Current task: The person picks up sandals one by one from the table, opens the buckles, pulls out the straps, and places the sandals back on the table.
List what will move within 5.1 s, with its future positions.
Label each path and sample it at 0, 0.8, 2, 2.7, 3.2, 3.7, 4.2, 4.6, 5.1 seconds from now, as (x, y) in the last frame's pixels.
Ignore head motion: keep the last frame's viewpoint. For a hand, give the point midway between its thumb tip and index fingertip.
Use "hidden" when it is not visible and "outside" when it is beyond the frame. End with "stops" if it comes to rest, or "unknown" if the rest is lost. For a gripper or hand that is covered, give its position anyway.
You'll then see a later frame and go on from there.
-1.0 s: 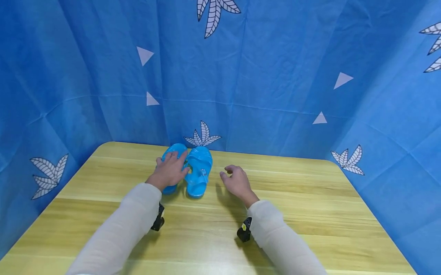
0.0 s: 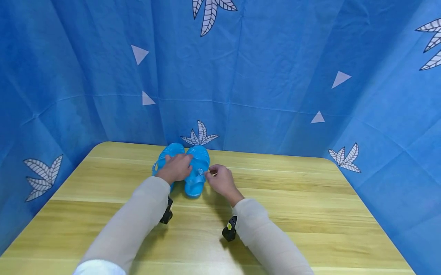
blue jelly sandal: (196, 171) (196, 171) (197, 173) (203, 182) (206, 188) (209, 194) (211, 200) (212, 206) (214, 214)
left hand: (195, 161) (193, 167) (194, 166) (203, 173) (204, 177) (206, 182) (207, 191) (208, 197) (209, 206)
right hand: (208, 170) (203, 172) (204, 171) (210, 181) (214, 187) (217, 194) (219, 202) (221, 207) (223, 217)

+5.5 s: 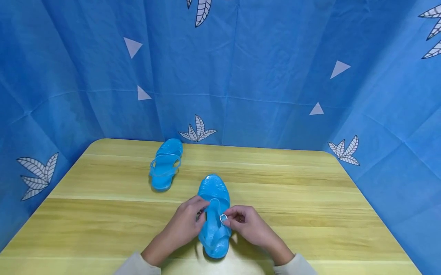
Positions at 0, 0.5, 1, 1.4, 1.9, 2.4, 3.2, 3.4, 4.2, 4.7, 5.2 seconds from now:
left hand: (211, 207) (209, 209) (214, 207) (224, 209) (229, 218) (228, 221) (227, 223) stops
right hand: (225, 218) (226, 221) (227, 219) (228, 221) (232, 230) (231, 231) (232, 229) (233, 228) (232, 227) stops

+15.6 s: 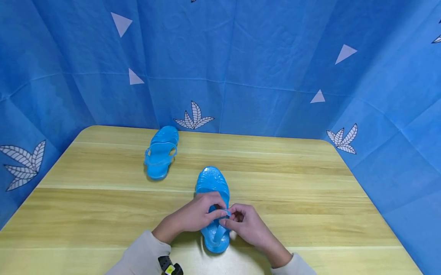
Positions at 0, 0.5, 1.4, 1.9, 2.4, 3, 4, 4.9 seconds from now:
left hand: (229, 212) (228, 213) (219, 203) (220, 206) (220, 208) (218, 207) stops

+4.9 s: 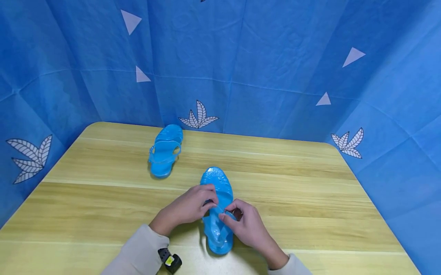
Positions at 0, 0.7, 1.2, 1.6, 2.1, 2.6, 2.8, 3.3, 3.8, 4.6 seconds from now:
left hand: (219, 206) (220, 208) (227, 213) (228, 214) (230, 214) stops
right hand: (224, 213) (224, 215) (224, 215) (228, 215) (232, 216) (233, 213) (233, 213) (231, 213) (230, 213) (233, 216)

